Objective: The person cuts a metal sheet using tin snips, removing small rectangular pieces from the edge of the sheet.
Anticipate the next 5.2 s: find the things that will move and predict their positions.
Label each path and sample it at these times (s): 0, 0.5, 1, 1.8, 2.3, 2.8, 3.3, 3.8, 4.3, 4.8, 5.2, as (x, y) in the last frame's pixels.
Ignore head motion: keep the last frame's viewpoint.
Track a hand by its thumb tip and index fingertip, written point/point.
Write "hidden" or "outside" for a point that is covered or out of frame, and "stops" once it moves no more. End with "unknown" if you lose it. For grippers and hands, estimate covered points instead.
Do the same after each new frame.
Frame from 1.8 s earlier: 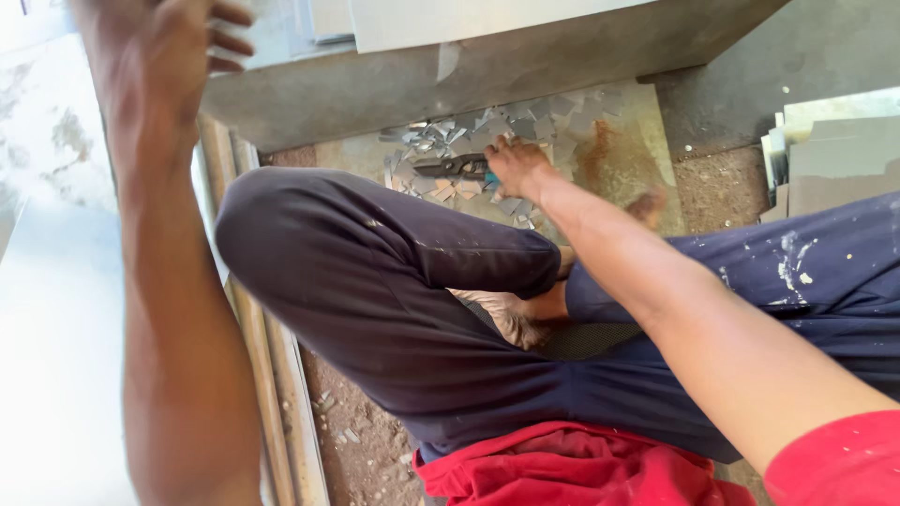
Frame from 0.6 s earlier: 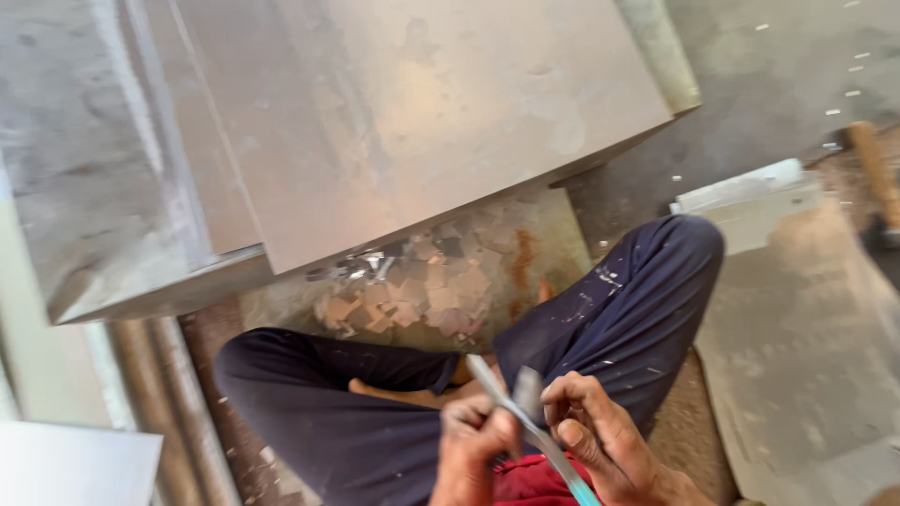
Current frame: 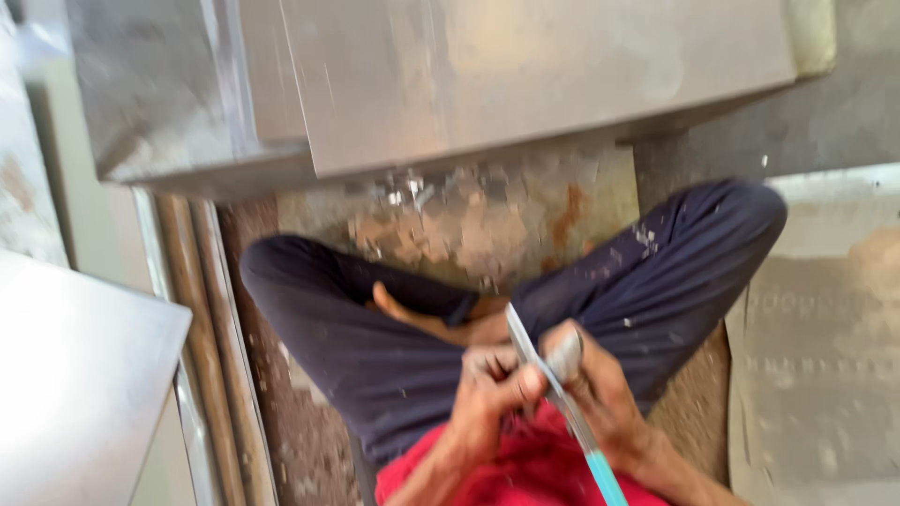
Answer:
tin snips with teal handles: (565, 405) (507, 312) (518, 275) (461, 272) (469, 279) (541, 295) (538, 284) (568, 309) (542, 309) (469, 277) (474, 275)
rectangular metal sheet: (534, 63) (534, 63) (509, 111) (505, 143) (520, 145) (380, 172) (393, 174) (370, 174) (480, 160) (529, 139) (529, 145)
left hand: (538, 373)/(536, 392) (389, 226)/(397, 227) (380, 222)/(389, 218) (385, 218)/(389, 213) (373, 151)/(373, 198) (491, 206)/(487, 205) (517, 209)/(515, 207) (533, 193)/(505, 185) (414, 222)/(412, 216) (398, 216)/(402, 211) (400, 219)/(404, 213)
right hand: (563, 372)/(545, 357) (516, 393)/(503, 375) (523, 368)/(502, 327) (465, 339)/(454, 313) (480, 340)/(477, 335) (522, 367)/(510, 325) (519, 346)/(512, 318) (568, 362)/(568, 352) (542, 368)/(535, 365) (473, 344)/(457, 310) (478, 332)/(475, 330)

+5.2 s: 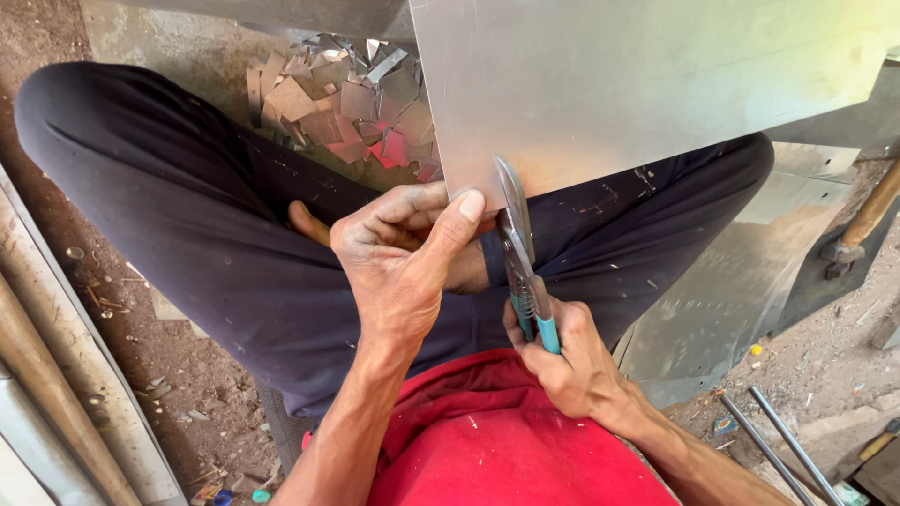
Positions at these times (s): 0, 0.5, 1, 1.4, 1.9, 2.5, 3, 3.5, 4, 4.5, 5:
tin snips with teal handles: (522, 260) (572, 296) (603, 258) (602, 255) (642, 284) (603, 266) (481, 245) (479, 236) (573, 267) (596, 251) (582, 251)
rectangular metal sheet: (633, 82) (570, 72) (469, 71) (472, 77) (440, 35) (494, 44) (575, 62) (541, 59) (407, 36) (449, 97) (438, 83)
left hand: (469, 202)/(468, 185) (487, 133)/(477, 203) (630, 177)/(617, 161) (623, 183)/(614, 170) (679, 187)/(639, 154) (297, 174)/(289, 194) (401, 191)/(400, 168) (392, 192)/(385, 178) (472, 140)/(487, 186) (598, 171)/(583, 158) (582, 168)/(558, 148)
right hand: (532, 345)/(518, 332) (590, 370)/(562, 339) (582, 345)/(561, 275) (581, 335)/(565, 308) (613, 337)/(606, 323) (571, 341)/(560, 329) (497, 355)/(451, 290) (494, 328)/(484, 317) (587, 366)/(556, 313) (576, 345)/(551, 277) (593, 308)/(594, 309)

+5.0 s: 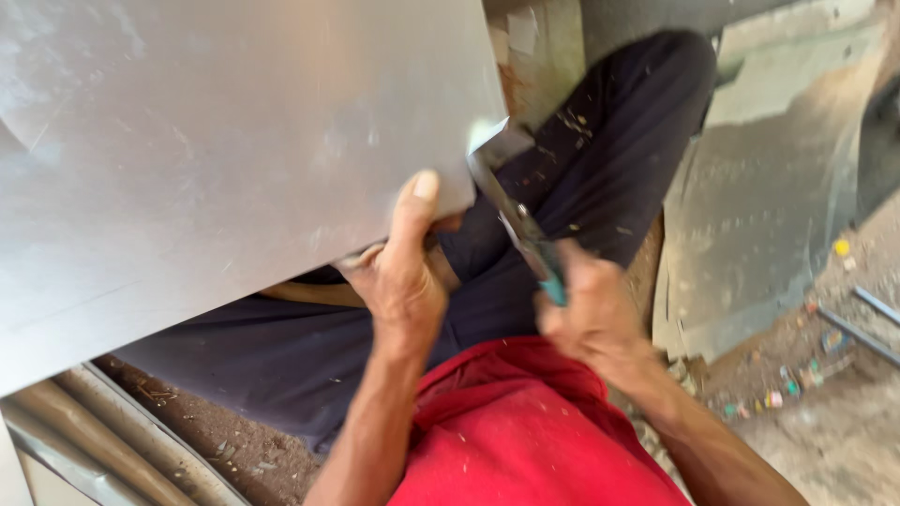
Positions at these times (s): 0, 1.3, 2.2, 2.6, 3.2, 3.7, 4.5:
tin snips with teal handles: (520, 228) (393, 263) (546, 235) (510, 209) (528, 213) (507, 228) (157, 453)
rectangular metal sheet: (239, 148) (53, 244) (145, 168) (253, 134) (168, 165) outside outside
left hand: (429, 168)/(410, 152) (256, 259)/(254, 242) (377, 159)/(382, 185) (455, 143)/(450, 131) (422, 148)/(403, 135) (298, 209)/(291, 190) (19, 481)/outside
right hand: (546, 284)/(552, 282) (427, 364)/(388, 305) (545, 328)/(515, 274) (505, 316)/(475, 252) (565, 265)/(569, 239) (527, 308)/(505, 299) (257, 462)/(251, 460)

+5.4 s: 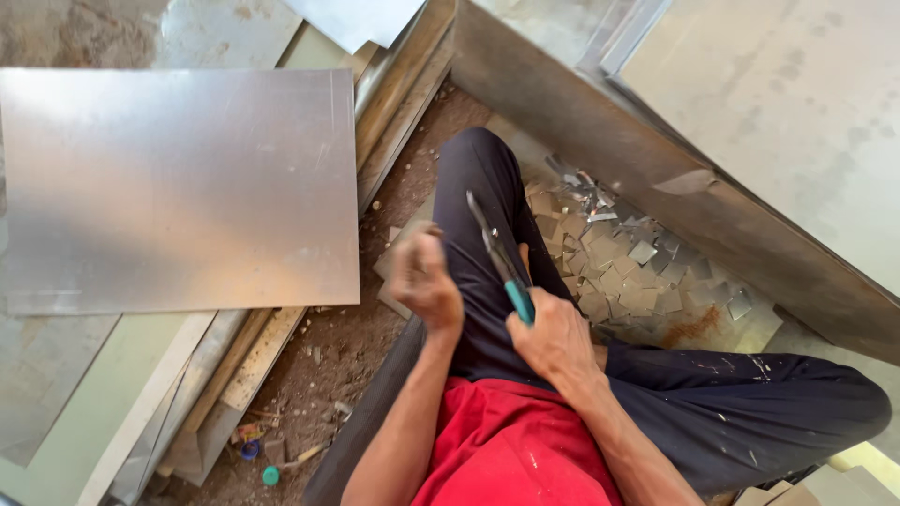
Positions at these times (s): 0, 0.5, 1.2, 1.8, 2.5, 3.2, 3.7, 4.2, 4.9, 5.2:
tin snips with teal handles: (503, 264) (520, 271) (557, 285) (557, 285) (527, 244) (675, 266) (658, 199) (656, 202) (717, 299) (754, 291)
rectangular metal sheet: (780, 105) (780, 105) (780, 105) (780, 105) (780, 105) (852, 20) (814, 61) (798, 73) (729, 90) (736, 121)
left hand: (424, 236)/(429, 225) (473, 183)/(492, 127) (482, 140)/(518, 92) (460, 113)/(444, 87) (644, 58)/(646, 6) (659, 117)/(661, 125) (660, 122)/(658, 126) (659, 115)/(654, 123) (746, 225)/(736, 227) (748, 251)/(743, 245)
right hand: (512, 313)/(527, 299) (579, 302)/(546, 247) (634, 266)/(594, 199) (489, 335)/(510, 273) (524, 287)/(543, 288) (620, 325)/(612, 305) (619, 283)/(606, 251) (622, 276)/(616, 274) (645, 359)/(637, 320) (666, 339)/(664, 310)

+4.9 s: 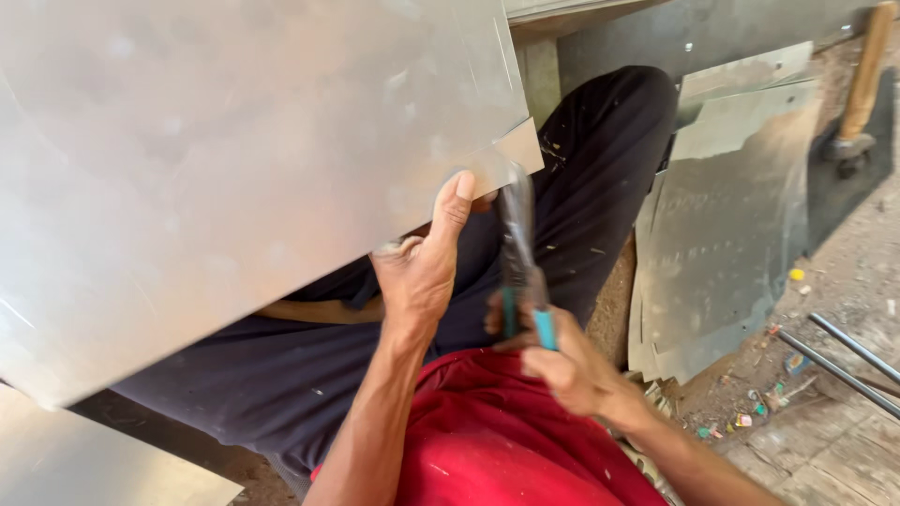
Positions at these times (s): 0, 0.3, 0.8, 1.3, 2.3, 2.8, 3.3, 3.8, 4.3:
tin snips with teal handles: (520, 264) (536, 232) (521, 227) (518, 257) (362, 276) (392, 263) (506, 217) (496, 207) (502, 237)
rectangular metal sheet: (246, 155) (321, 129) (310, 132) (141, 222) (225, 159) (215, 186) (271, 130) (279, 136) (182, 190)
left hand: (459, 179)/(455, 177) (490, 175)/(479, 161) (468, 170)/(458, 160) (257, 252)/(256, 229) (274, 246)/(265, 234) (167, 139)/(226, 196) (446, 144)/(434, 136) (449, 147)/(440, 133) (447, 146)/(427, 138)
right hand: (533, 352)/(493, 301) (528, 329)/(499, 275) (524, 312)/(526, 303) (542, 312)/(537, 300) (430, 353)/(401, 309) (464, 329)/(448, 314) (512, 322)/(476, 271) (498, 309)/(475, 276) (530, 288)/(525, 282)

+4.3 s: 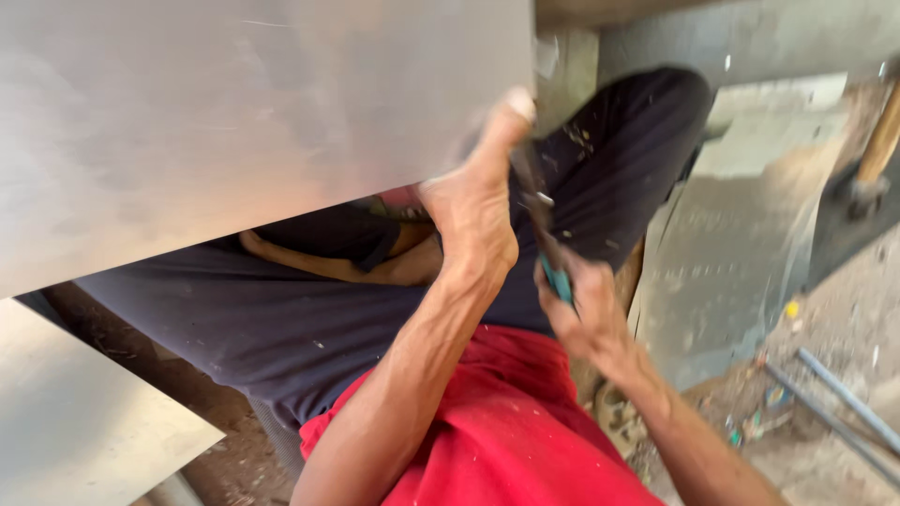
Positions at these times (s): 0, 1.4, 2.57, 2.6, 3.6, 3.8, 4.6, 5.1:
tin snips with teal handles: (543, 228) (402, 231) (544, 211) (543, 212) (544, 229) (492, 240) (427, 250) (435, 243)
rectangular metal sheet: (253, 110) (339, 78) (315, 117) (312, 120) (246, 123) (322, 95) (368, 92) (358, 104)
left hand: (512, 122)/(489, 112) (261, 209)/(259, 191) (497, 141)/(492, 128) (496, 142)/(488, 129) (195, 222)/(211, 187) (191, 243)/(203, 237) (311, 224)/(310, 208) (277, 204)/(282, 206)
right hand: (557, 286)/(551, 279) (435, 323)/(406, 286) (539, 311)/(511, 252) (539, 311)/(512, 255) (548, 296)/(543, 296) (511, 313)/(498, 303) (466, 341)/(426, 285) (473, 309)/(466, 303)

